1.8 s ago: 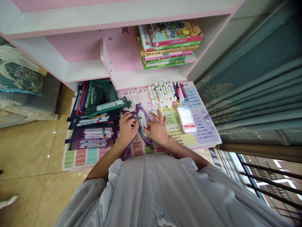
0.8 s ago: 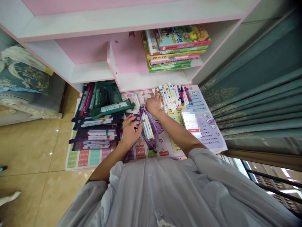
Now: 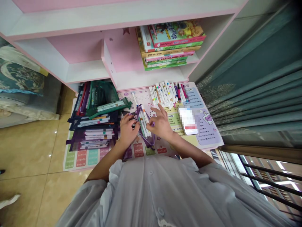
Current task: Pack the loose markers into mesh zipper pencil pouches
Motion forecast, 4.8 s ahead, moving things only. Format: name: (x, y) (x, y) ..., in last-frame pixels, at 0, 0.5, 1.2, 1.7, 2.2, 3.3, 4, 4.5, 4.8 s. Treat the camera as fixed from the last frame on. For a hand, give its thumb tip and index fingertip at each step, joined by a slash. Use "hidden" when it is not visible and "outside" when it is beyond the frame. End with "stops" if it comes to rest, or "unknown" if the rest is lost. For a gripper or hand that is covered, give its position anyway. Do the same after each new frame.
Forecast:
white marker: (145, 115) (144, 123) hidden hidden hidden hidden hidden hidden hidden
white marker: (134, 98) (134, 98) (134, 98) (136, 98) (145, 113) hidden hidden hidden hidden
white marker: (152, 95) (152, 95) (152, 95) (152, 95) (152, 95) (151, 94) (150, 95) (145, 121) (142, 124)
right hand: (149, 123)/(151, 126) (147, 130)/(148, 131) (139, 100)/(142, 100) (138, 103)/(140, 101) (147, 117)/(149, 120) (151, 102)/(152, 103) (153, 103)/(153, 106) (150, 130)/(151, 133) (148, 130)/(149, 133)

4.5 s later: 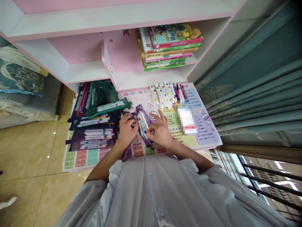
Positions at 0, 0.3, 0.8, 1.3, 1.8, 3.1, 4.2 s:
purple mesh zipper pouch: (143, 126) (143, 127) (145, 126) (141, 130) (143, 124) (135, 128) (133, 128)
left hand: (137, 122)/(137, 124) (137, 122)/(137, 124) (136, 122)/(137, 123) (137, 123)/(137, 123) (139, 134)/(134, 121) (159, 122)/(159, 123) (160, 122)/(159, 124)
right hand: (149, 130)/(151, 133) (147, 130)/(149, 133) (148, 106)/(141, 104) (150, 112)/(150, 113) (158, 118)/(160, 120) (159, 123)/(159, 125) (158, 124)/(158, 125)

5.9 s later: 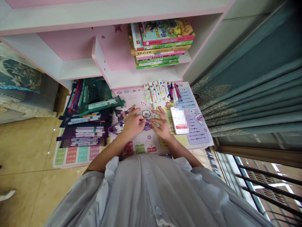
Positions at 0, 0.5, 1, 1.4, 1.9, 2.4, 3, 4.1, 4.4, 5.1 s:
purple mesh zipper pouch: (123, 127) (129, 126) (132, 125) stops
left hand: (143, 120)/(143, 123) (141, 120)/(141, 123) (140, 120)/(140, 123) (138, 120)/(138, 123) (135, 120)/(136, 123) (134, 121)/(134, 124) (132, 121)/(132, 124) (127, 120)/(127, 124) stops

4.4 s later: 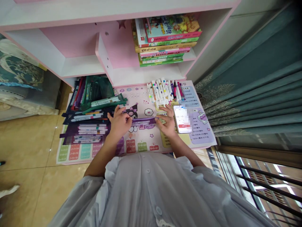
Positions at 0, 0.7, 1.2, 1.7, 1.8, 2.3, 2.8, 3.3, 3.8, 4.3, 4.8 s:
purple mesh zipper pouch: (137, 124) (137, 123) (136, 123) (136, 122) (136, 122) (136, 122) (137, 122) (137, 121) (138, 122) (136, 125) (126, 126)
left hand: (130, 118)/(129, 122) (128, 118)/(128, 121) (126, 118)/(126, 121) (123, 117)/(123, 120) (122, 117)/(122, 120) (119, 116)/(120, 120) (115, 116)/(115, 120) (115, 116)/(114, 119) (123, 122)/(122, 115) (123, 127)/(122, 124) (110, 122)/(110, 123)
right hand: (156, 118)/(155, 118) (156, 118)/(155, 118) (156, 118)/(156, 118) (157, 117)/(156, 118) (158, 117)/(157, 117) (158, 117)/(157, 117) (159, 117)/(158, 117) (159, 117)/(158, 117) (159, 118)/(157, 118) (159, 121)/(157, 120) (149, 118)/(149, 119)

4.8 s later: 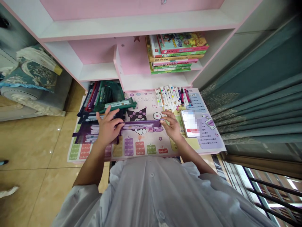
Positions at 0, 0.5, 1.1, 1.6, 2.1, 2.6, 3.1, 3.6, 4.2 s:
purple mesh zipper pouch: (141, 126) (107, 115) (109, 113) (112, 109) (118, 105) (125, 107) stops
green mesh pouch with white markers: (117, 105) (117, 105) (117, 105) (135, 102) (137, 100) (140, 99) stops
empty green mesh pouch: hidden (112, 90) (112, 90) (112, 90) (112, 90) (112, 90) (112, 90) (110, 90) (96, 85)
left hand: (123, 122)/(122, 124) (87, 110)/(87, 111) (88, 101)/(88, 104) (95, 104)/(91, 104) (99, 107)/(96, 105) (110, 99)/(109, 96) (114, 104)/(112, 101) (113, 102)/(107, 98) (111, 102)/(105, 97)
right hand: (160, 120)/(159, 121) (123, 109)/(124, 110) (120, 103)/(123, 104) (120, 99)/(122, 101) (123, 94)/(123, 94) (125, 91)/(126, 91) (121, 91)/(123, 90) (120, 93)/(122, 90) (109, 91)/(110, 91)

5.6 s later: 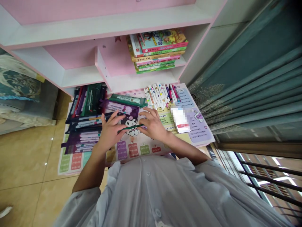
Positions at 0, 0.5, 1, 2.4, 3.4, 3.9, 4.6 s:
empty green mesh pouch: (133, 127) (139, 124) (141, 123) (135, 121) stops
left hand: (126, 127)/(127, 129) (125, 128)/(124, 129) (126, 126)/(126, 126) (157, 119)/(157, 122) (149, 121)/(150, 125) (146, 122)/(147, 125) (143, 122)/(143, 124)
right hand: (138, 126)/(139, 125) (154, 121)/(155, 119) (156, 121)/(155, 120) (157, 122)/(157, 122) stops

